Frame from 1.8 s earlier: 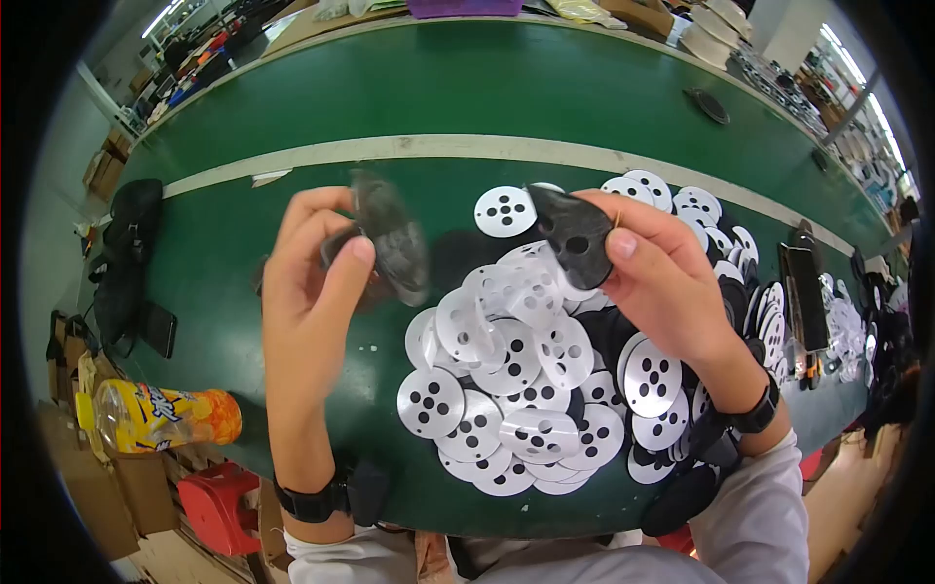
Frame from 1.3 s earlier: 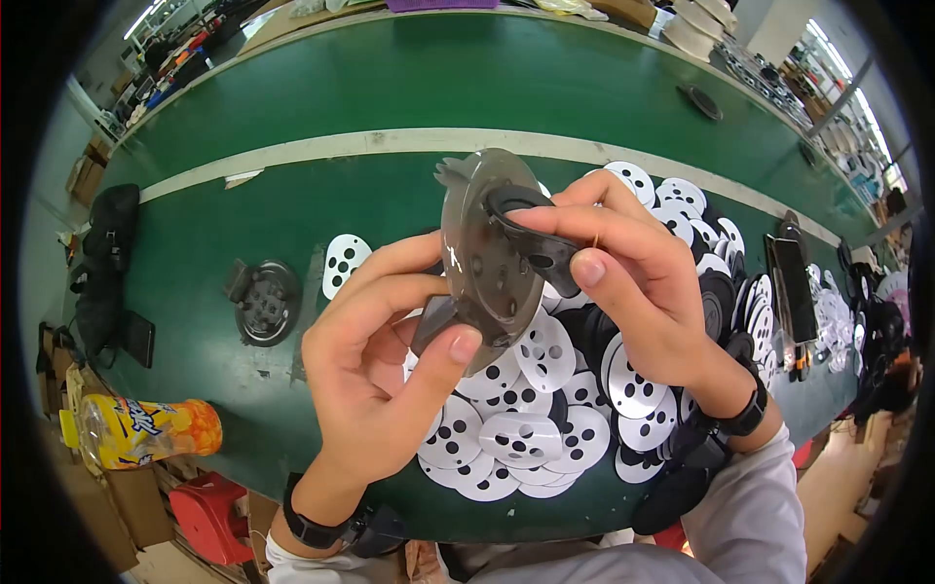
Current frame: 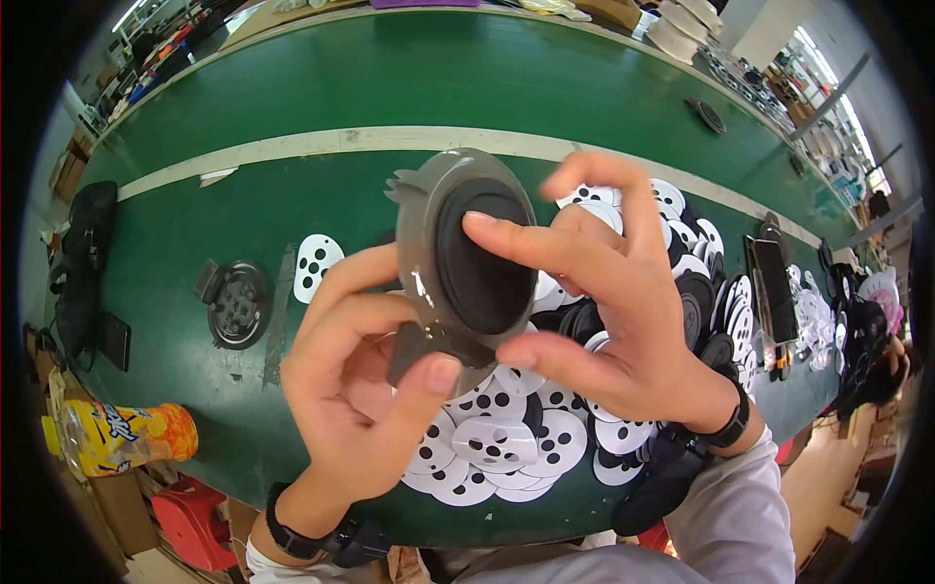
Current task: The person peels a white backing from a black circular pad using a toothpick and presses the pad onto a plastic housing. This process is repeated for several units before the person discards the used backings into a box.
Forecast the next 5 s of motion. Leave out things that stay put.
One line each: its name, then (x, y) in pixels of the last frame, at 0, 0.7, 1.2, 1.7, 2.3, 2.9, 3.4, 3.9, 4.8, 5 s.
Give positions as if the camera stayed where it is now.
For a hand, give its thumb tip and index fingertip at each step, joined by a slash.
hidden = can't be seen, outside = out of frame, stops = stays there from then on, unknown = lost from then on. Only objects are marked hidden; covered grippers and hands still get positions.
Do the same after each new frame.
smoky translucent plastic housing: (465, 263) (513, 88) (695, 98) stops
black circular pad: (484, 257) (516, 88) (695, 96) stops
black circular pad: hidden hidden hidden (522, 288) (449, 315) (461, 330) (459, 326) (466, 335) (430, 265) (484, 317)
white perforated backing: hidden hidden (574, 260) (522, 288) (451, 318) (465, 334) (464, 332) (472, 345) (416, 273) (405, 258)
wooden toothpick: hidden (619, 152) (622, 174) (624, 206) (523, 281) (520, 292) (518, 293) hidden hidden hidden
left hand: (450, 365)/(439, 312) (420, 302)/(346, 196) (408, 297)/(379, 244) (443, 325)/(426, 257) (431, 327)/(432, 297) (448, 348)/(450, 316) (444, 344)/(449, 309) (473, 357)/(473, 310) (349, 275)/(394, 284) (423, 321)/(480, 329)
right hand: (519, 327)/(495, 223) (582, 158)/(577, 174) (579, 242)/(584, 224) (564, 236)/(557, 227) (547, 287)/(509, 261) (547, 298)/(528, 286) (550, 300)/(532, 281) (503, 334)/(508, 284) (568, 250)/(534, 281) (536, 479)/(521, 339)

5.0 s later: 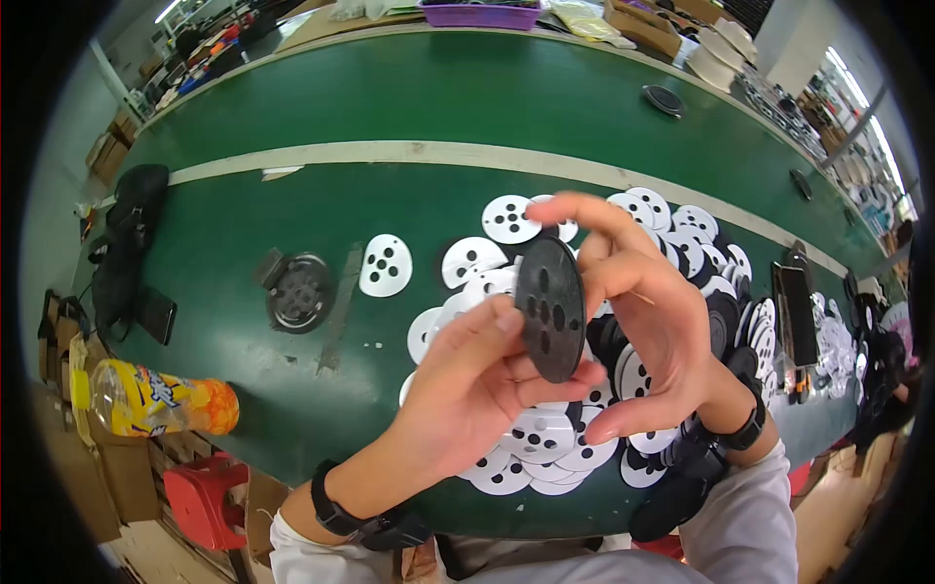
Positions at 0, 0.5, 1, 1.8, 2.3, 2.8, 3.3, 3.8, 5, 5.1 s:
smoky translucent plastic housing: (299, 291) (308, 273) (320, 251) (574, 356) (501, 274) (524, 286) (530, 293) (529, 292) (638, 100) (657, 91)
black circular pad: (551, 308) (606, 246) (590, 276) (662, 233) (635, 278) (582, 287) (582, 284) (579, 281) (641, 101) (656, 89)
left hand: (502, 307)/(546, 319) (349, 266)/(312, 218) (269, 209)/(289, 187) (542, 357)/(530, 269) (519, 341)/(482, 249) (539, 365)/(502, 242) (559, 376)/(527, 255) (556, 362)/(526, 258) (359, 225)/(376, 166) (384, 220)/(369, 162)
right hand: (584, 444)/(584, 321) (615, 303)/(605, 234) (615, 307)/(591, 251) (756, 216)/(623, 175) (716, 296)/(631, 255) (609, 328)/(582, 273) (595, 336)/(577, 279) (596, 330)/(581, 274) (682, 124)/(698, 123) (679, 149)/(695, 135)

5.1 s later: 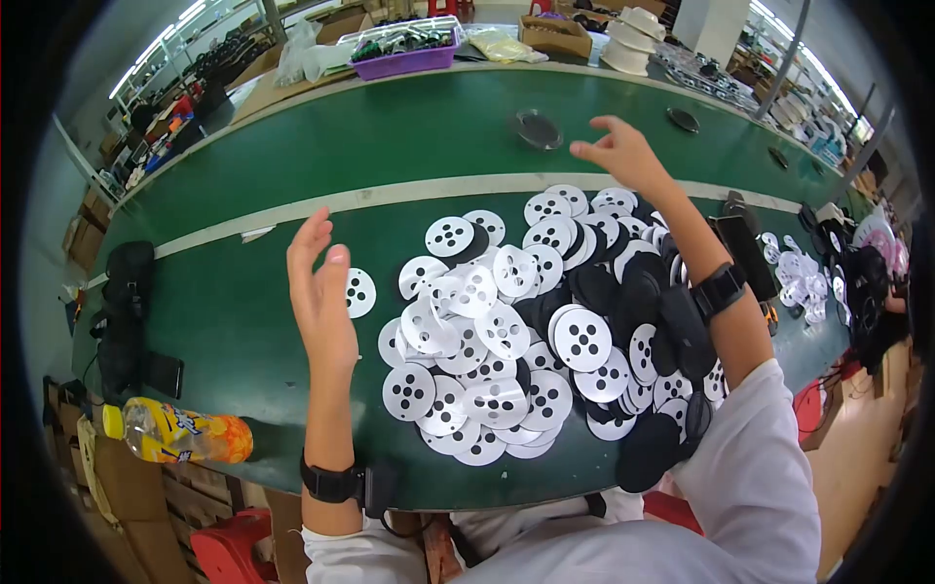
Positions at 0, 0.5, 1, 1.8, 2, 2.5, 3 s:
bunch of white backings: (467, 310) (453, 328) (453, 348) (298, 371) (285, 514) (338, 517) (338, 517)
small bunch of white backings: (494, 403) (494, 403) (494, 403) (483, 414) (433, 355) (363, 449) hidden
left hand: (338, 248)/(324, 212) (465, 385)/(409, 292) (460, 356)/(430, 296) (259, 354)/(264, 350) (266, 515)/(269, 509) (295, 533)/(284, 523) (313, 551)/(298, 541)
right hand: (574, 143)/(592, 127) (517, 332)/(475, 269) (447, 312)/(434, 303) (504, 415)/(488, 323) (495, 415)/(471, 368) (340, 467)/(327, 455) (316, 399)/(290, 373)

